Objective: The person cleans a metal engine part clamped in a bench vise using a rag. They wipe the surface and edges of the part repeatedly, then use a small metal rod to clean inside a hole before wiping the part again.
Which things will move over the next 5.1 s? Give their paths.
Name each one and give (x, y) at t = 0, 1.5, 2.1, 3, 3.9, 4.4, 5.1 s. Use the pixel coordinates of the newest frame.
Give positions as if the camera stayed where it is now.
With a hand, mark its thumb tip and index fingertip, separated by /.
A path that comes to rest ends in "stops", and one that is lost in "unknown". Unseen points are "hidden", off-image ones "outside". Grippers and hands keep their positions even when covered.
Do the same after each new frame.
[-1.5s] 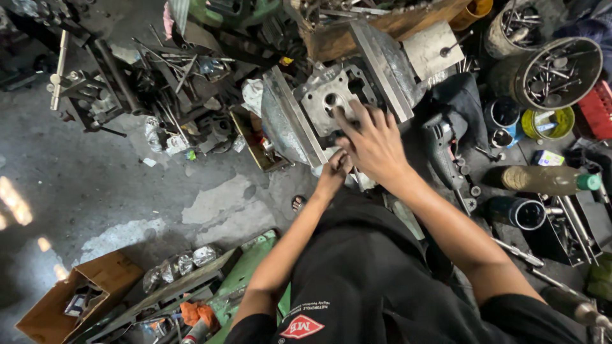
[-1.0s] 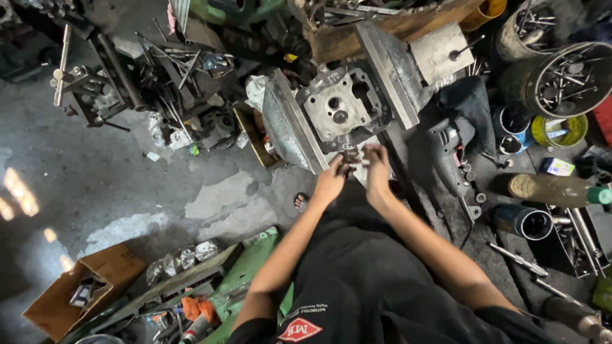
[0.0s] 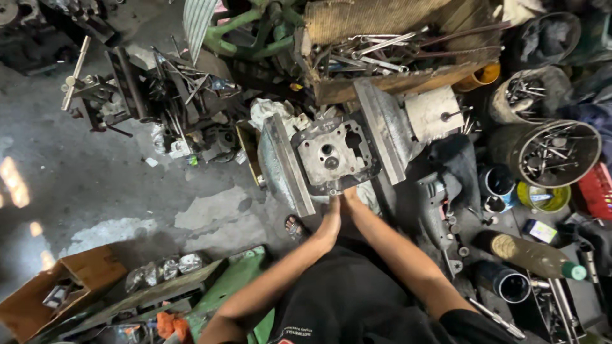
left hand: (331, 183)/(337, 185) (329, 173)/(339, 175) (323, 173)/(334, 170) (328, 178)/(342, 181) (328, 179)/(338, 180) (329, 177)/(336, 177) (329, 181)/(341, 183)
right hand: (337, 168)/(323, 169) (337, 160)/(325, 158) (337, 158)/(325, 153) (342, 164)/(327, 160) (336, 167)/(323, 170) stops

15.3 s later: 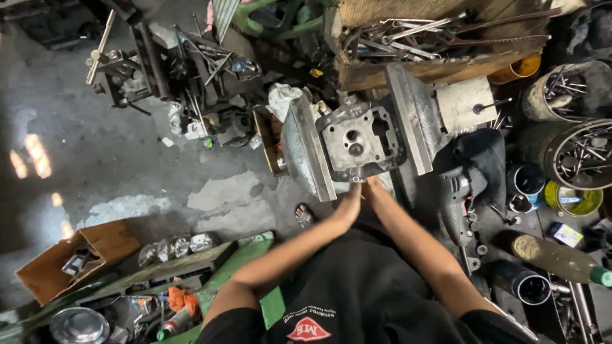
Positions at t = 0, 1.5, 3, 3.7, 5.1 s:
small dark metal rod: hidden (353, 186) (352, 175) (355, 167) hidden
left hand: (357, 170)/(361, 172) (324, 211)/(331, 210) (325, 198)/(326, 192) (330, 185)/(331, 181) (350, 161)/(363, 162)
right hand: (360, 155)/(341, 156) (356, 183)/(354, 190) (343, 181)/(345, 172) (350, 169)/(360, 151) (359, 147)/(351, 148)

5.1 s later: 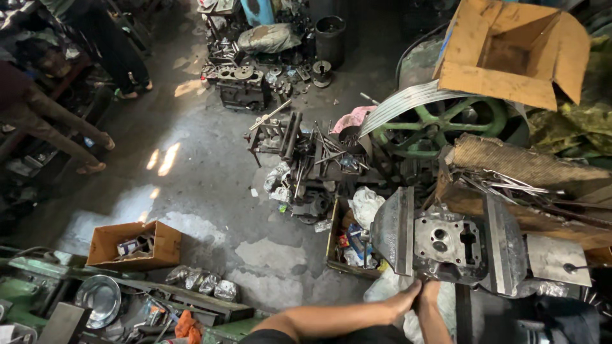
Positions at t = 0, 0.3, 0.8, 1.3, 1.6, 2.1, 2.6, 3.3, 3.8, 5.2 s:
right hand: (434, 265)/(425, 264) (431, 267)/(420, 264) (433, 264)/(422, 261) (433, 261)/(424, 260) (435, 262)/(424, 261) (435, 261)/(428, 256) (431, 259)/(426, 256) (432, 260)/(424, 258) (433, 263)/(425, 261) (446, 262)/(440, 257)

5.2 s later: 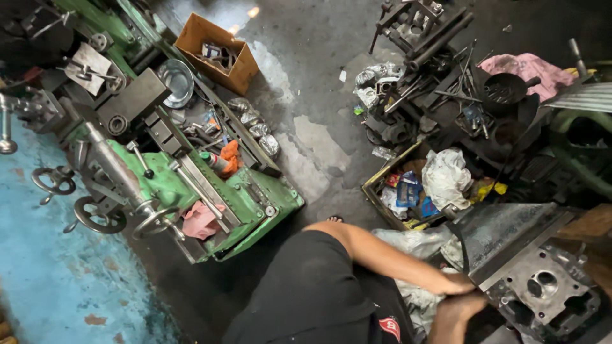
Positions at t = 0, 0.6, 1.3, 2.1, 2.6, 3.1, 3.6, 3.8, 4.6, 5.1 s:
right hand: (493, 288)/(487, 276) (486, 285)/(479, 273) (481, 290)/(473, 277) (483, 290)/(473, 276) (471, 289)/(457, 275) (468, 289)/(460, 274) (466, 288)/(452, 272) (473, 285)/(464, 273) stops

